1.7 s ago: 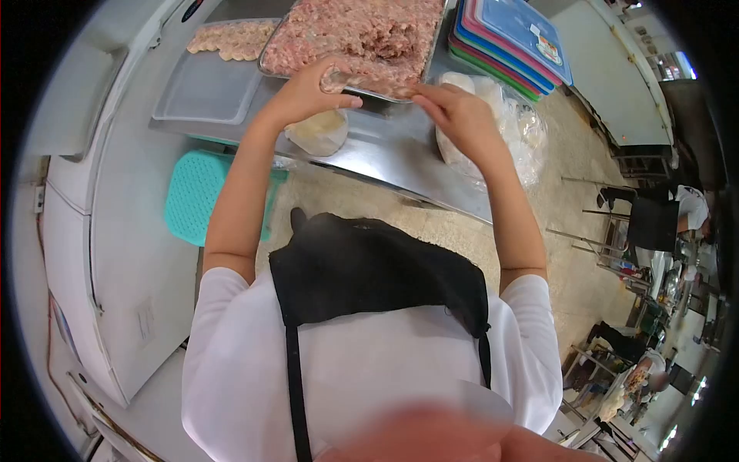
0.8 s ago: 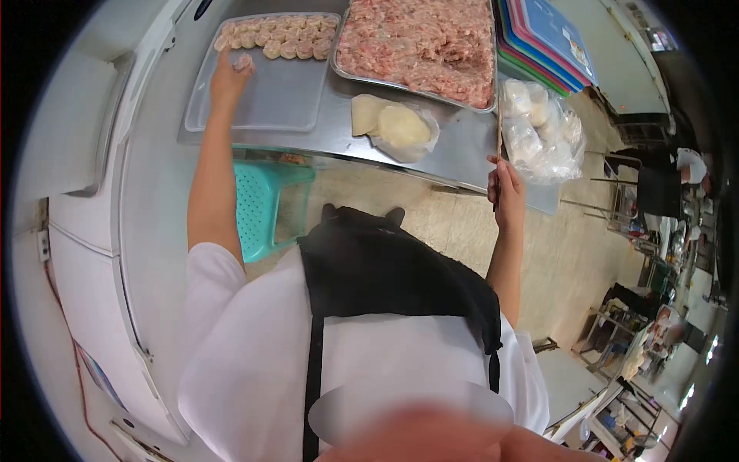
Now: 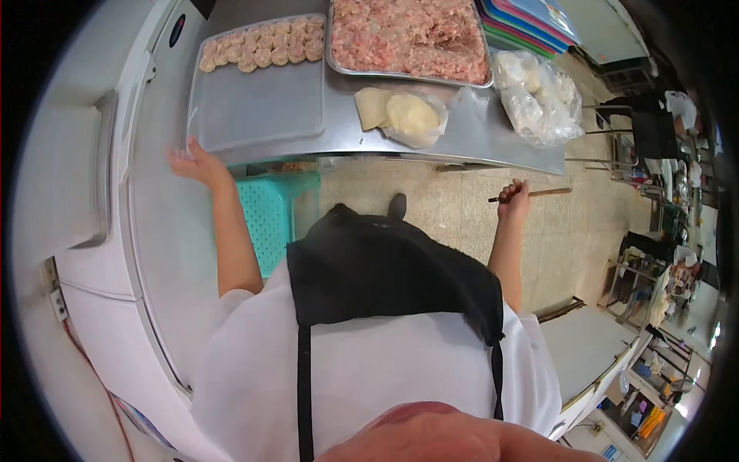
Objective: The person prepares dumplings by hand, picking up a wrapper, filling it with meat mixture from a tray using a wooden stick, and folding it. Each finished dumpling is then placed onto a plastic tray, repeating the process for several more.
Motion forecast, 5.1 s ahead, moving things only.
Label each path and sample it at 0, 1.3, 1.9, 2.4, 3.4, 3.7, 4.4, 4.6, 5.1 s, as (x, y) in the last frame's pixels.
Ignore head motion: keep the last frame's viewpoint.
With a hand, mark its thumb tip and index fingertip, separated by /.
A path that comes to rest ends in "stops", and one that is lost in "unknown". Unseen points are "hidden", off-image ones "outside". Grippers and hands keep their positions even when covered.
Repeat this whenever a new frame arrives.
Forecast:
wooden spreading stick: (533, 194) (524, 169) (532, 170) (531, 172) (530, 179) (532, 179) (549, 133) (523, 67) (492, 28)
stainless steel work table: (344, 83) (341, 89) (342, 83) (337, 85) (356, 72) (365, 75) (398, 63) stops
left hand: (190, 137)/(168, 150) (214, 153)/(233, 140) (213, 153)/(228, 141) (213, 154)/(229, 140) (209, 140)/(227, 128) (208, 139)/(226, 128) (272, 98)/(252, 89) (411, 101)/(409, 87) (419, 107)/(414, 103)
right hand: (530, 180)/(515, 183) (521, 153)/(509, 160) (532, 152)/(519, 150) (528, 152)/(514, 150) (529, 160)/(517, 158) (529, 161)/(516, 159) (539, 132)/(539, 142) (522, 83)/(526, 83) (505, 34)/(510, 40)

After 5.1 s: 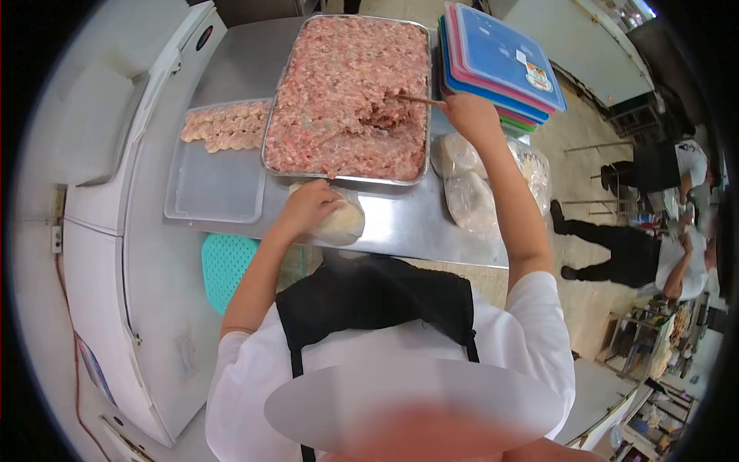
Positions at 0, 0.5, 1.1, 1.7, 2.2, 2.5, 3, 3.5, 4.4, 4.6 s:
wooden spreading stick: (430, 102) (417, 111) (378, 104) (362, 142) (350, 113) (355, 139) (376, 140) (363, 128) stops
round dumpling wrapper: hidden hidden (303, 180) (298, 192) (283, 186) (290, 153) (327, 119) (327, 113) (308, 118) (311, 114)
left hand: (337, 207)/(335, 201) (327, 208)/(326, 205) (291, 168)/(304, 161) (288, 177)/(297, 172) (272, 175)/(281, 168) (277, 142)/(285, 136) (308, 110)/(312, 102) (294, 90)/(323, 79) (271, 92)/(309, 87) (269, 92)/(303, 81)
right hand: (445, 107)/(452, 112) (443, 120)/(445, 124) (393, 110)/(405, 112) (370, 139)/(381, 138) (363, 110)/(375, 110) (366, 142)/(378, 141) (381, 140)/(388, 148) (378, 143)/(379, 130) (381, 145)/(378, 130) (374, 142)/(377, 132)

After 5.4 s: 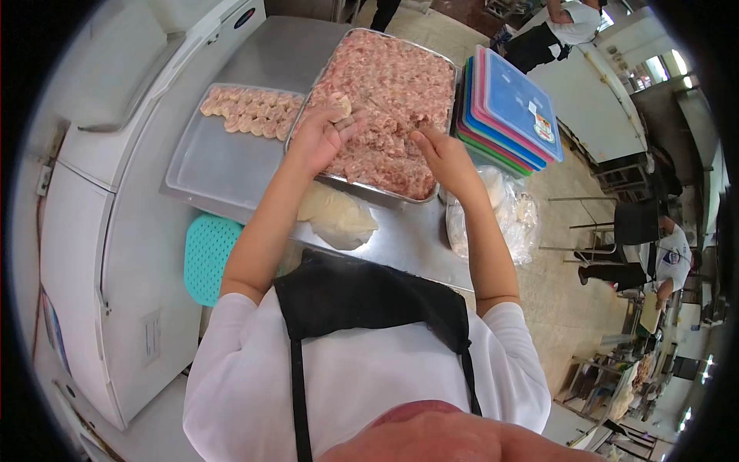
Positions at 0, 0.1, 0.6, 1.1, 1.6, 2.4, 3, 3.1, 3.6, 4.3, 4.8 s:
wooden spreading stick: (398, 125) (388, 118) (386, 143) (393, 121) (381, 152) (388, 163) (387, 156) (362, 157) (278, 146) (387, 212) (371, 155)
round dumpling wrapper: (338, 106) (346, 106) (344, 136) (318, 124) (304, 137) (359, 151) (344, 149) (329, 151) (235, 147) (212, 125) (216, 124)
left hand: (335, 105)/(346, 97) (359, 121)/(350, 87) (358, 153)/(354, 127) (338, 136)/(327, 99) (323, 151)/(310, 126) (376, 168)/(368, 135) (365, 167)/(366, 135) (345, 169)/(350, 142) (260, 161)/(258, 138) (219, 133)/(213, 109) (233, 137)/(230, 108)
right hand: (414, 138)/(414, 138) (414, 141)/(413, 142) (417, 155)/(416, 145) (416, 126)/(423, 133) (396, 154)/(405, 157) (411, 180)/(406, 168) (413, 172)/(409, 156) (390, 173)/(387, 158) (300, 163)/(304, 148) (384, 226)/(381, 221) (391, 167)/(395, 170)

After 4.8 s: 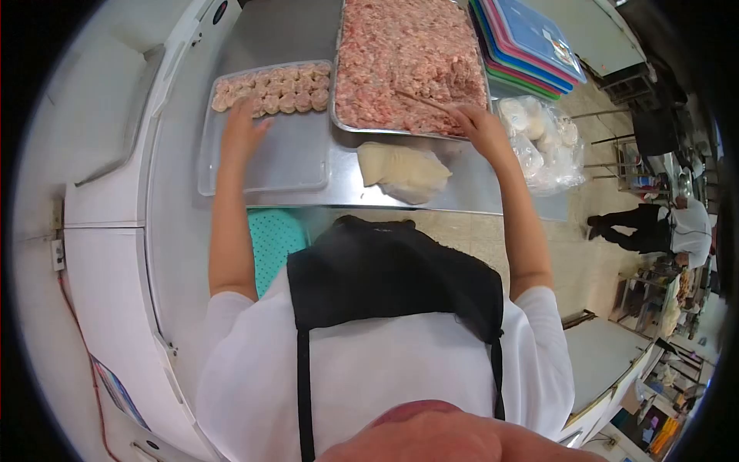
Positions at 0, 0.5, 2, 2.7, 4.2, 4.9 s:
wooden spreading stick: (430, 103) (421, 78) (454, 89) (443, 83) (480, 99) (447, 109)
round dumpling wrapper: hidden hidden (405, 81) (404, 72) (440, 93) (405, 101)
left hand: (265, 121)/(253, 92) (382, 161)/(376, 152) (382, 58)/(396, 60) (373, 35)/(398, 45) (452, 109)/(441, 76) (424, 114)/(416, 91)
right hand: (455, 112)/(456, 114) (440, 82)/(448, 85) (464, 96)/(456, 99) (473, 114)/(470, 101) (504, 109)/(489, 101) (476, 127)/(464, 114)

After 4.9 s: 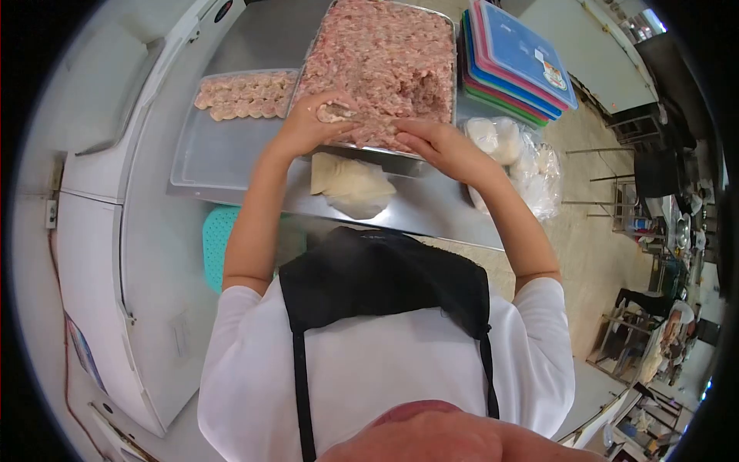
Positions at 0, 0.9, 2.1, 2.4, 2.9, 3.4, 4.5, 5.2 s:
wooden spreading stick: (375, 122) (363, 155) (410, 94) (423, 117) (401, 116) (402, 123) (410, 119) (411, 99)
round dumpling wrapper: (333, 113) (200, 116) (206, 115) stops
round dumpling wrapper: hidden hidden hidden hidden hidden hidden (323, 157) (356, 98)
left hand: (355, 127)/(353, 104) (208, 119)/(198, 104) (361, 195)/(368, 177) (345, 183)/(343, 165) (327, 175)/(325, 164) (329, 174)/(328, 163) (313, 136)/(320, 134) (347, 76)/(362, 81)
right hand: (402, 141)/(397, 127) (367, 175)/(368, 169) (431, 102)/(434, 104) (435, 121)/(443, 122) (408, 122)/(416, 125) (411, 128)/(421, 135) (415, 128)/(409, 149) (419, 106)/(404, 112)

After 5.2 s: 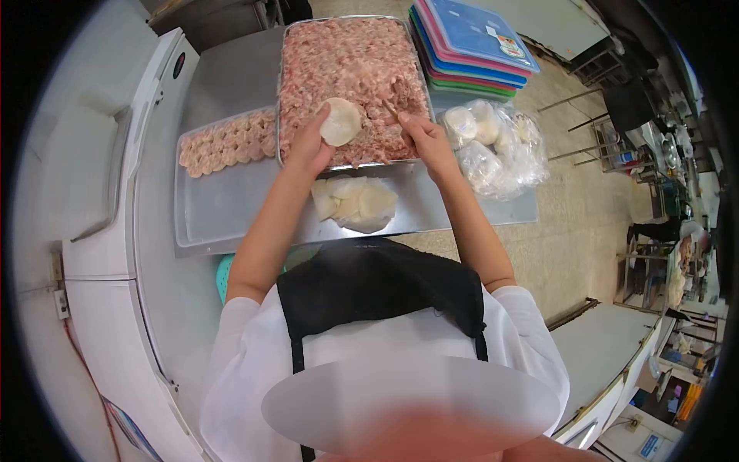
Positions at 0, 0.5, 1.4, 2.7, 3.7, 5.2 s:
wooden spreading stick: (393, 111) (368, 114) (377, 131) (388, 120) (357, 135) (391, 123)
round dumpling wrapper: (339, 121) (326, 109) (336, 116) (335, 124) (318, 130) hidden
left hand: (326, 103)/(340, 103) (272, 89)/(308, 82) (349, 132)/(355, 109) (350, 138)/(337, 110) (337, 142)/(328, 117) (247, 150)/(229, 125)
right hand: (402, 116)/(389, 124) (383, 135)/(382, 123) (397, 146)/(390, 141) (417, 135)/(412, 121) (395, 149)/(391, 135) (417, 131)/(425, 133)

